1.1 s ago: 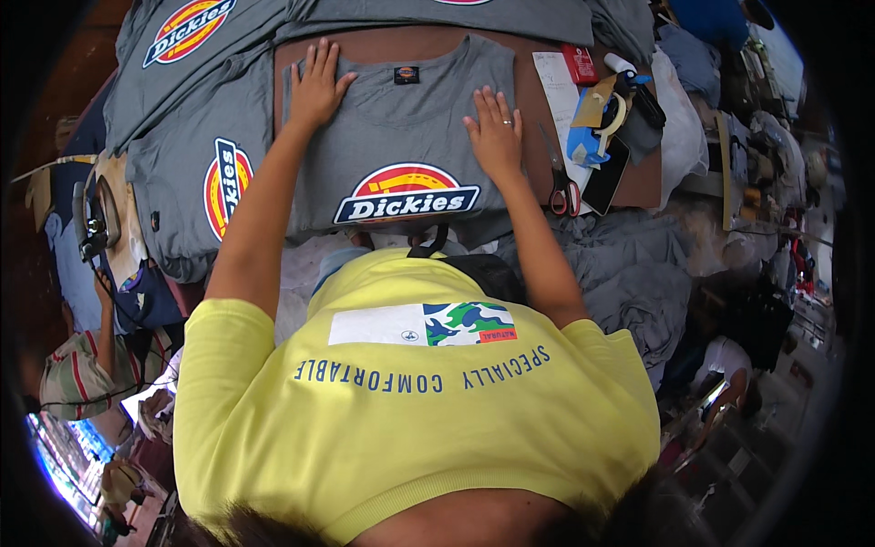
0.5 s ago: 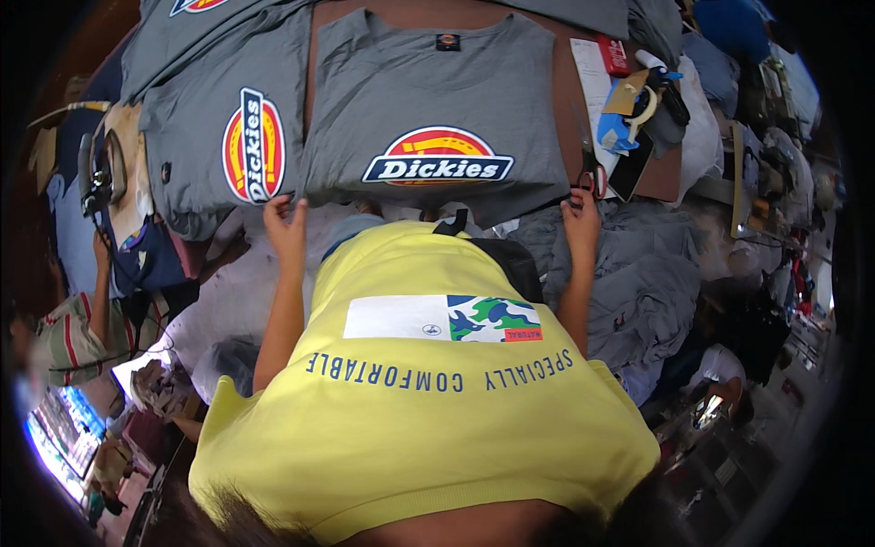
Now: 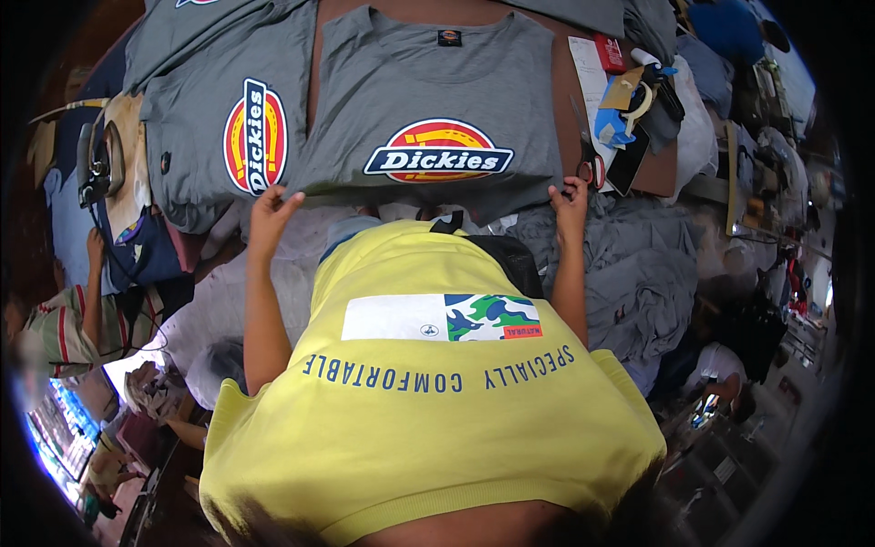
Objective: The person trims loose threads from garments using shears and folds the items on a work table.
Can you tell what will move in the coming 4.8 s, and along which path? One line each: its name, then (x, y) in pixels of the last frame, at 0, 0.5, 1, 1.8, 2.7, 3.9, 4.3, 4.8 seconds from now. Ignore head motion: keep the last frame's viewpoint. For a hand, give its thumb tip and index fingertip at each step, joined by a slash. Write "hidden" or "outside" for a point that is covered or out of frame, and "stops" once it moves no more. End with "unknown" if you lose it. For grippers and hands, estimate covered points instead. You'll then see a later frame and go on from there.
gray Dickies tank top: (436, 137) (419, 153) (432, 156) (428, 153) (433, 143) hidden (409, 210) (429, 122)
left hand: (301, 195)/(292, 198) (255, 182)/(248, 180) (273, 196)/(263, 189) (351, 54)/(343, 33) (355, 19)/(340, 17) (66, 342)/(59, 282) (196, 405)/(211, 383) (287, 155)/(299, 157)
right hand: (550, 190)/(562, 181) (558, 218)/(563, 208) (573, 214)/(584, 202) (507, 118)/(519, 95) (517, 36)/(531, 31) unknown

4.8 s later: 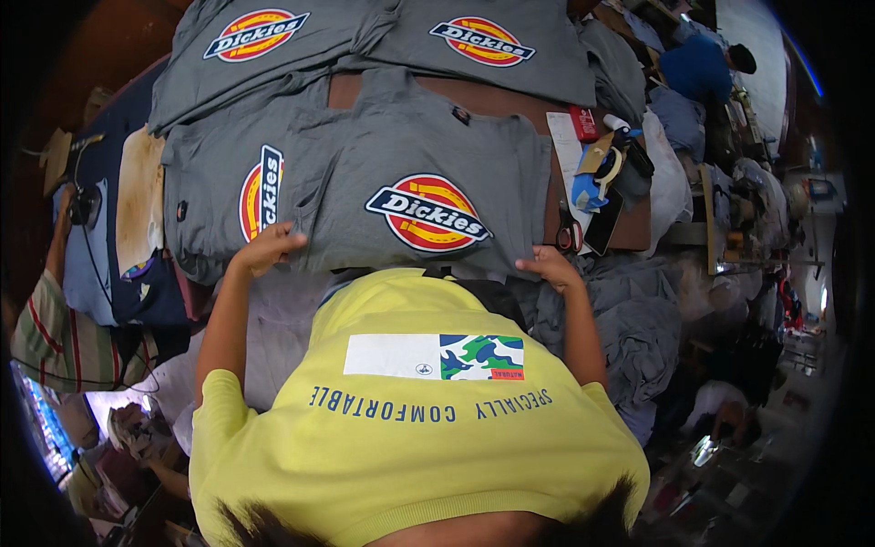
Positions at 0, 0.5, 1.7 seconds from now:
gray Dickies tank top: (424, 198) (407, 174) (246, 213)
left hand: (298, 223)/(307, 226) (258, 201)/(269, 197) (298, 327)/(302, 329)
right hand: (525, 252)/(519, 256) (595, 202)/(592, 175) (318, 82)/(331, 77)

